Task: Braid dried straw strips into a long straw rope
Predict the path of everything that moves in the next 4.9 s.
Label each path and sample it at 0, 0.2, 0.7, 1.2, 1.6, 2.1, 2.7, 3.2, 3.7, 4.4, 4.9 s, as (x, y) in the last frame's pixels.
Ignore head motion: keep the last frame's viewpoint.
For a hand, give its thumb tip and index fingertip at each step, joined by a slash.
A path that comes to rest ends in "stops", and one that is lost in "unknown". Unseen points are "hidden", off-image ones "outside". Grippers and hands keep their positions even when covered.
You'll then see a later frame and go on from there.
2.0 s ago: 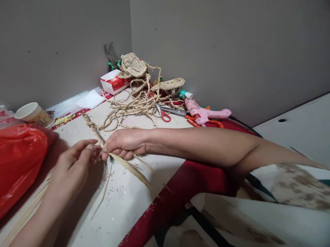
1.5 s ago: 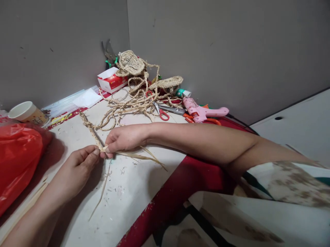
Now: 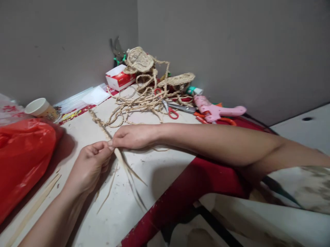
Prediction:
thin dried straw strip: (35, 209) (35, 209) (26, 222) (18, 233) (12, 242) (43, 215) (96, 199) (97, 195) (94, 209) (127, 210) (141, 208)
left hand: (118, 145)/(111, 155) (120, 145)/(114, 156) (111, 148)/(112, 156) unknown
right hand: (109, 147)/(124, 151) (111, 148)/(127, 150) (114, 145)/(125, 144) (113, 143)/(126, 142) (113, 143)/(126, 143) (112, 142)/(125, 142) (111, 141)/(124, 142) (110, 145)/(123, 147) (105, 149)/(117, 153) (105, 153)/(119, 151) (112, 155)/(120, 153)

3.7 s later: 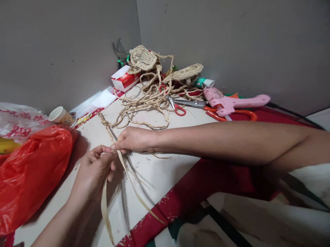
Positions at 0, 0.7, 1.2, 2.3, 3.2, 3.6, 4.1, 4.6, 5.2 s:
thin dried straw strip: (104, 200) (133, 203) (145, 202) hidden hidden hidden hidden hidden hidden
left hand: (120, 151)/(113, 156) (125, 151)/(116, 153) (126, 155)/(118, 152) (126, 154)/(125, 156) (122, 148)/(117, 161) (125, 147)/(124, 157) (124, 149)/(116, 164) (122, 149)/(121, 157) (124, 151)/(126, 158)
right hand: (113, 150)/(124, 152) (113, 153)/(126, 151) (119, 155)/(127, 152) (123, 154)/(130, 151) (125, 153)/(129, 156) (125, 153)/(131, 152) (128, 159)/(131, 161) (114, 145)/(128, 148) (114, 153)/(131, 153)

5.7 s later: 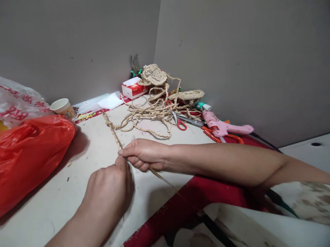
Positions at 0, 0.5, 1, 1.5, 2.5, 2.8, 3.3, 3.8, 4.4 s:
left hand: (126, 174)/(125, 174) (119, 146)/(119, 151) (125, 151)/(124, 166) (126, 152)/(121, 167) (131, 152)/(129, 160) (128, 158)/(125, 167) (135, 181)/(133, 174) (126, 151)/(124, 164) (130, 152)/(124, 168)
right hand: (120, 155)/(129, 158) (122, 154)/(124, 158) (128, 157)/(130, 165) (132, 157)/(137, 165) (123, 154)/(135, 160) (125, 152)/(133, 158) (126, 160)/(132, 160) (126, 157)/(129, 162) (134, 154)/(137, 160)

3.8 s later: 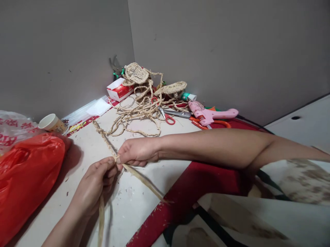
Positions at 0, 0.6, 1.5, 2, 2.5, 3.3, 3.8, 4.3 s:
left hand: (118, 159)/(118, 171) (121, 159)/(119, 175) (124, 161)/(124, 169) (124, 164)/(125, 173) (130, 183)/(127, 180) (119, 162)/(121, 176) (123, 162)/(120, 177) (126, 164)/(124, 176)
right hand: (119, 165)/(122, 169) (126, 160)/(131, 164) (115, 154)/(125, 161) (117, 165)/(131, 165) (117, 168)/(128, 170) (123, 168)/(127, 175) (126, 166)/(131, 173) (141, 201)/(154, 201)

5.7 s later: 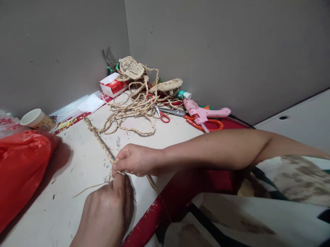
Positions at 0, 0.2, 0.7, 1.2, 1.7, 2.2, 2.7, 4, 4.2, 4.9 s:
red plastic bag: (21, 173) (21, 173) (21, 173) (21, 173) (21, 173) (21, 173) (21, 173) outside outside outside
left hand: (124, 187)/(123, 188) (113, 178)/(113, 187) (112, 163)/(108, 177) (114, 164)/(114, 175) (116, 164)/(112, 180) (118, 164)/(117, 176) (122, 167)/(124, 177) outside outside unknown
right hand: (114, 171)/(120, 173) (112, 170)/(116, 175) (114, 171)/(118, 175) (118, 167)/(122, 171) (122, 181)/(130, 183) (111, 156)/(119, 161) (114, 164)/(128, 170) (111, 166)/(127, 163) (109, 168)/(127, 163) (106, 172)/(128, 166)

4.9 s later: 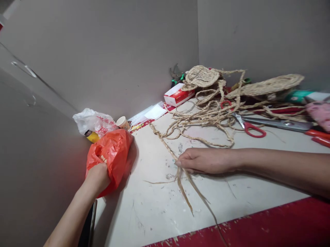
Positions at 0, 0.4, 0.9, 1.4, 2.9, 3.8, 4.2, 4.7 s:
red plastic bag: (110, 158) (110, 159) (110, 161) (110, 162) (110, 161) (105, 162) (105, 162) (102, 151)
wide dried straw strip: hidden hidden hidden hidden (106, 161) (51, 154) (145, 174) (104, 134)

